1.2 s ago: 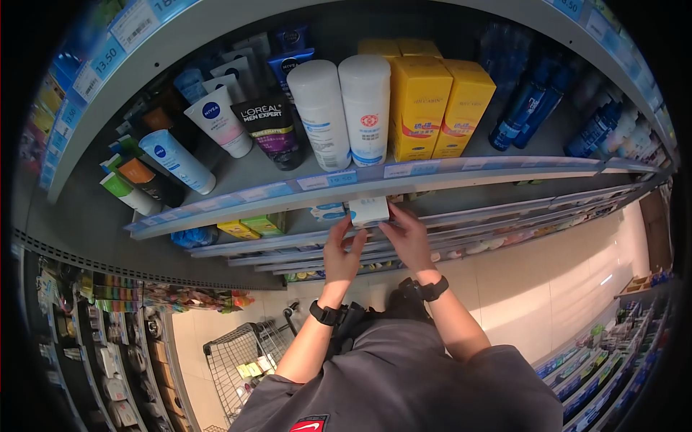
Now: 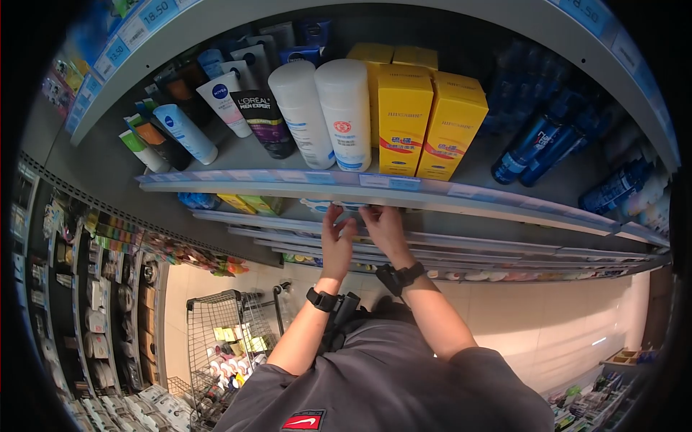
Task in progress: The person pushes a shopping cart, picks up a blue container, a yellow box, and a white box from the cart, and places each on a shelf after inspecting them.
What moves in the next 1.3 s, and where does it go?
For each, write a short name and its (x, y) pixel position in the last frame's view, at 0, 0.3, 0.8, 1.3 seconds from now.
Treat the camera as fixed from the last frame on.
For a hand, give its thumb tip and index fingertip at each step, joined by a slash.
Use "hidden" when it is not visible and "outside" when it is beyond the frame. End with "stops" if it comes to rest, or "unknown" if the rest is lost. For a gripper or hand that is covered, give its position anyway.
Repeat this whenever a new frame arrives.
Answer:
left hand: (352, 222)/(335, 204) (356, 223)/(338, 205) (353, 220)/(334, 201) (321, 291)/(323, 275)
right hand: (361, 207)/(369, 204) (364, 210)/(370, 203) (363, 219)/(365, 200) (350, 257)/(358, 234)

